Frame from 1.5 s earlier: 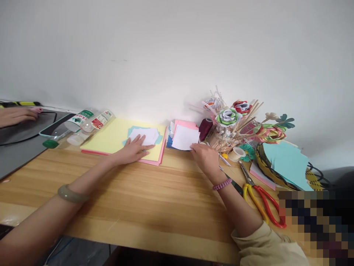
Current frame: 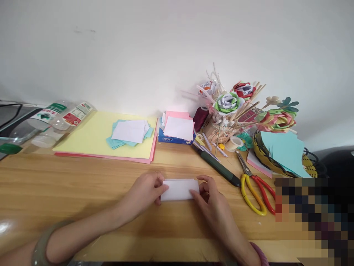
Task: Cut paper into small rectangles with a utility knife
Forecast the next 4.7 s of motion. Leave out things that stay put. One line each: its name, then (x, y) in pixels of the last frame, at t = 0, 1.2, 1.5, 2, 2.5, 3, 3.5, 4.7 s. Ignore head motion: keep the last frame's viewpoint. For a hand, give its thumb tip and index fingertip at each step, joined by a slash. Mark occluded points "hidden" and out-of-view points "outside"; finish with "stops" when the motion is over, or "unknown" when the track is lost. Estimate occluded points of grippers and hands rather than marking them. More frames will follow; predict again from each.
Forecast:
left hand: (168, 185)/(163, 189) (165, 186)/(163, 193) (164, 188)/(162, 195) (163, 187)/(163, 194) (163, 188)/(167, 190) (161, 188)/(162, 196) (159, 188)/(161, 196) (166, 187)/(173, 187)
right hand: (195, 189)/(197, 179) (196, 182)/(197, 191) (195, 183)/(196, 191) (197, 183)/(197, 193) (197, 182)/(197, 194) (197, 182)/(197, 192) stops

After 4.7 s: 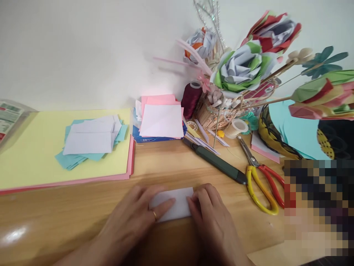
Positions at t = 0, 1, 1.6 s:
left hand: (155, 204)/(165, 200) (145, 240)/(163, 219) (133, 241)/(155, 224)
right hand: (191, 195)/(193, 203) (171, 253)/(173, 213) outside/(166, 225)

